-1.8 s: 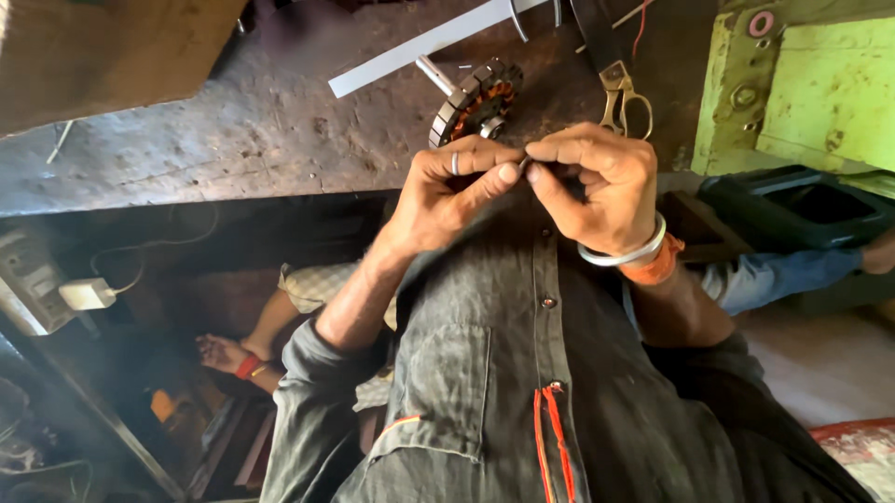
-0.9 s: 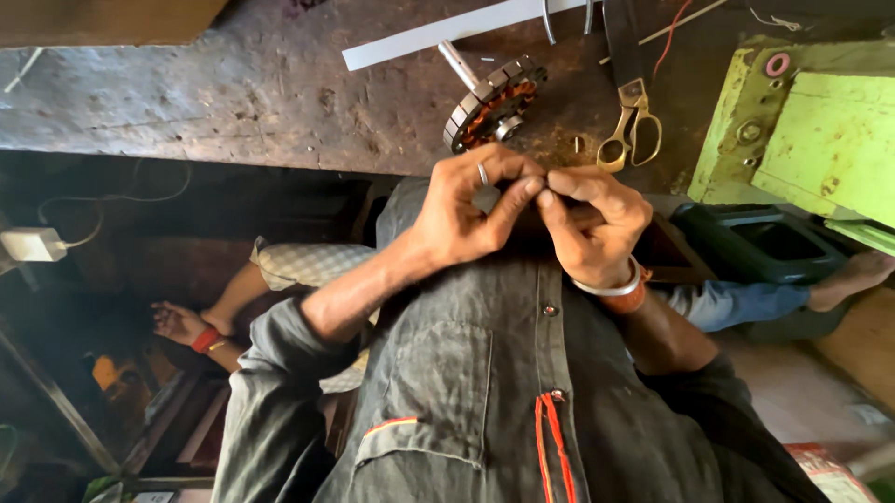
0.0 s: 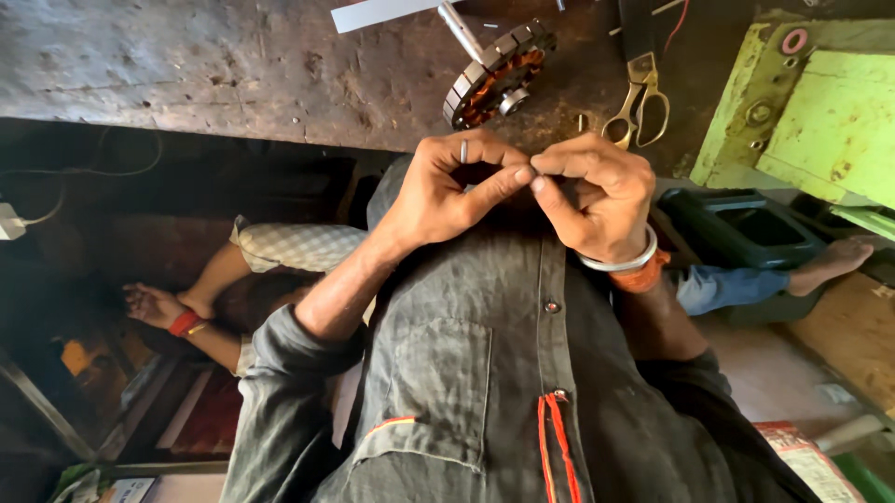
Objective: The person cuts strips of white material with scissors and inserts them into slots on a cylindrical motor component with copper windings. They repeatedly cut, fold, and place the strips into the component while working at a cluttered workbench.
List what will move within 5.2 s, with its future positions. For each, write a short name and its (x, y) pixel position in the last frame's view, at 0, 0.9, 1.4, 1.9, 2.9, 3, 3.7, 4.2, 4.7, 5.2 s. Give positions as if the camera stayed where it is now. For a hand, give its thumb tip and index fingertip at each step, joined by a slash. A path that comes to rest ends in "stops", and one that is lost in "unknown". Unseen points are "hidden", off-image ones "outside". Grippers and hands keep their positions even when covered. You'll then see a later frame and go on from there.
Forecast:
motor stator with copper windings and shaft: (498, 75) (480, 110) (490, 141) (498, 123) (479, 103) (478, 105) (481, 102) (476, 109) (478, 106) (467, 119)
small folded white insulation strip: (534, 170) (545, 109) (555, 131) (582, 85) (524, 149) (524, 150) (522, 148) (541, 148) (561, 148) (582, 148)
left hand: (524, 177)/(526, 170) (472, 135)/(468, 96) (480, 165)/(488, 120) (487, 145)/(487, 103) (483, 130)/(476, 88) (482, 130)/(477, 87) (485, 130)/(478, 84) (479, 135)/(471, 90) (481, 132)/(472, 88) (485, 155)/(468, 109)
right hand: (542, 177)/(544, 161) (546, 103)/(539, 105) (555, 129)/(546, 128) (588, 102)/(585, 98) (532, 144)/(522, 114) (532, 144)/(522, 114) (529, 142)/(519, 114) (523, 160)/(504, 119) (532, 157)/(501, 111) (592, 133)/(582, 117)

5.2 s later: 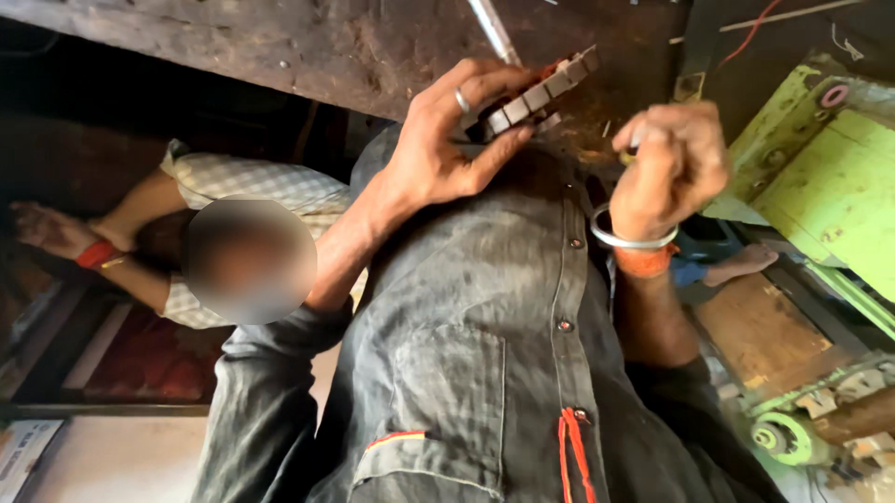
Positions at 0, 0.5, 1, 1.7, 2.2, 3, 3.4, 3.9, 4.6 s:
motor stator with copper windings and shaft: (538, 95) (556, 106) (562, 126) (567, 106) (567, 114) (581, 104) (584, 103) stops
small folded white insulation strip: (633, 145) (606, 77) (621, 83) (642, 71) (650, 87) (587, 166) hidden hidden (588, 185)
left hand: (528, 133)/(526, 75) (545, 172)/(536, 72) (581, 168)/(581, 83) (561, 130)/(573, 82) (557, 140)/(565, 100) (565, 128)/(580, 79) (568, 127)/(588, 74) (569, 130)/(590, 80) (563, 128)/(581, 78)
right hand: (649, 130)/(646, 111) (618, 79)/(613, 72) (643, 84)/(638, 75) (648, 76)/(645, 69) (653, 95)/(686, 53) (593, 158)/(608, 119) (583, 162)/(607, 118) (589, 171)/(605, 122) (595, 178)/(617, 127)

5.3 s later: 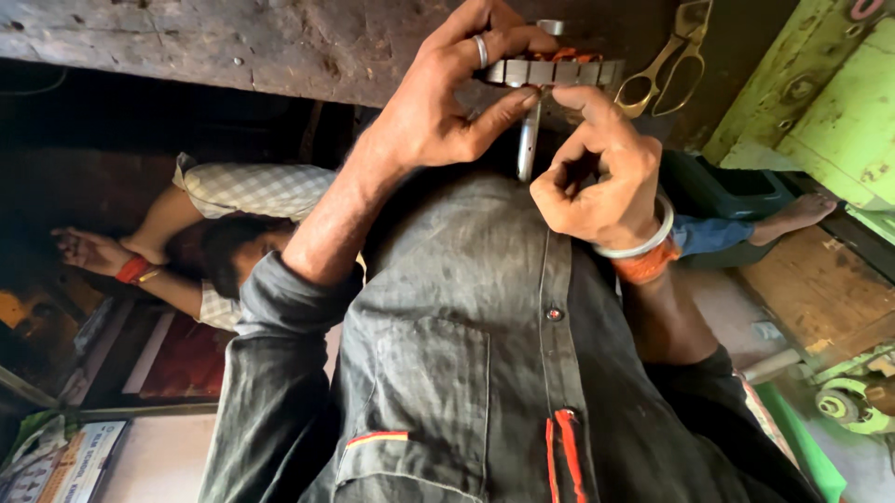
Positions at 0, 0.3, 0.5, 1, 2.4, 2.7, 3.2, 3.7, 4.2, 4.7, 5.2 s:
motor stator with copper windings and shaft: (548, 73) (542, 82) (546, 78) (543, 82) (533, 55) (536, 57) (527, 60) (523, 55) (530, 58) (521, 53) (523, 44)
small folded white insulation strip: hidden hidden hidden hidden (600, 68) (602, 74) (597, 81) (591, 77) (589, 82) (581, 82) (580, 77)
left hand: (531, 102)/(541, 44) (529, 108)/(542, 48) (530, 110)/(539, 54) (526, 107)/(538, 49) (531, 96)/(528, 69) (534, 93)/(530, 73) (531, 94)/(528, 70) (527, 99)/(522, 72) (530, 88)/(528, 66) (522, 90)/(524, 72) (528, 85)/(524, 62)
right hand: (553, 160)/(564, 89) (570, 156)/(563, 94) (577, 151)/(563, 96) (586, 162)/(556, 96) (611, 57)/(624, 33) (610, 63)/(621, 44) (611, 70)/(626, 55) (603, 69)/(617, 55) (601, 72)/(613, 58) (597, 75)/(607, 64) (595, 68)/(606, 58)

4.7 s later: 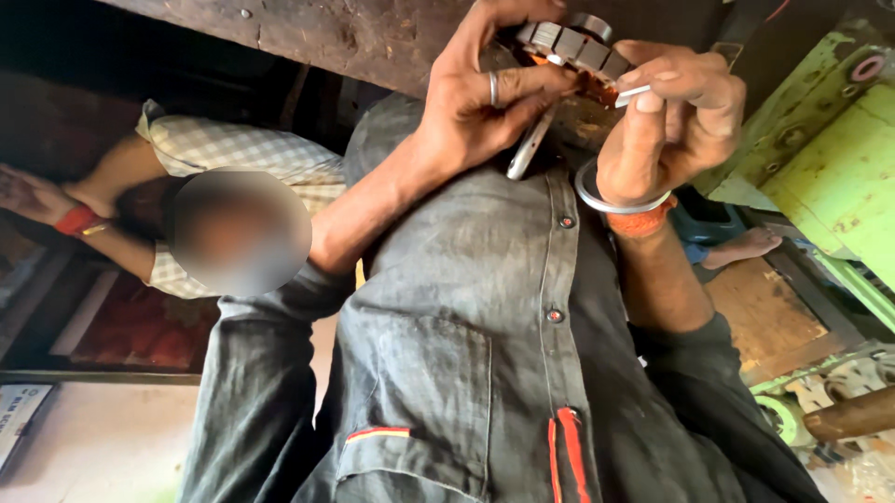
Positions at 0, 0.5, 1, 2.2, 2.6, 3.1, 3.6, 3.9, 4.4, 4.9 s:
motor stator with copper windings and shaft: (573, 54) (577, 46) (579, 58) (589, 51) (606, 64) (613, 67) (613, 66) (615, 70) (619, 71) (615, 79)
small folded white insulation strip: (632, 95) (632, 89) (631, 102) (682, 58) (583, 195) (645, 126) (628, 100) (627, 104) (627, 102) (620, 108)
left hand: (562, 92)/(572, 75) (572, 88)/(574, 64) (561, 94)/(578, 72) (577, 71)/(577, 25) (592, 85)/(603, 37) (598, 87)/(609, 41) (602, 91)/(614, 40) (602, 95)/(613, 49) (606, 95)/(619, 47) (609, 100)/(622, 61)
right hand: (651, 90)/(663, 80) (649, 83)/(662, 74) (651, 96)/(662, 86) (693, 70)/(712, 50) (598, 194)/(596, 191) (649, 127)/(667, 128) (631, 106)/(635, 107) (643, 119)/(639, 111) (632, 121)/(638, 111) (627, 116)/(633, 119)

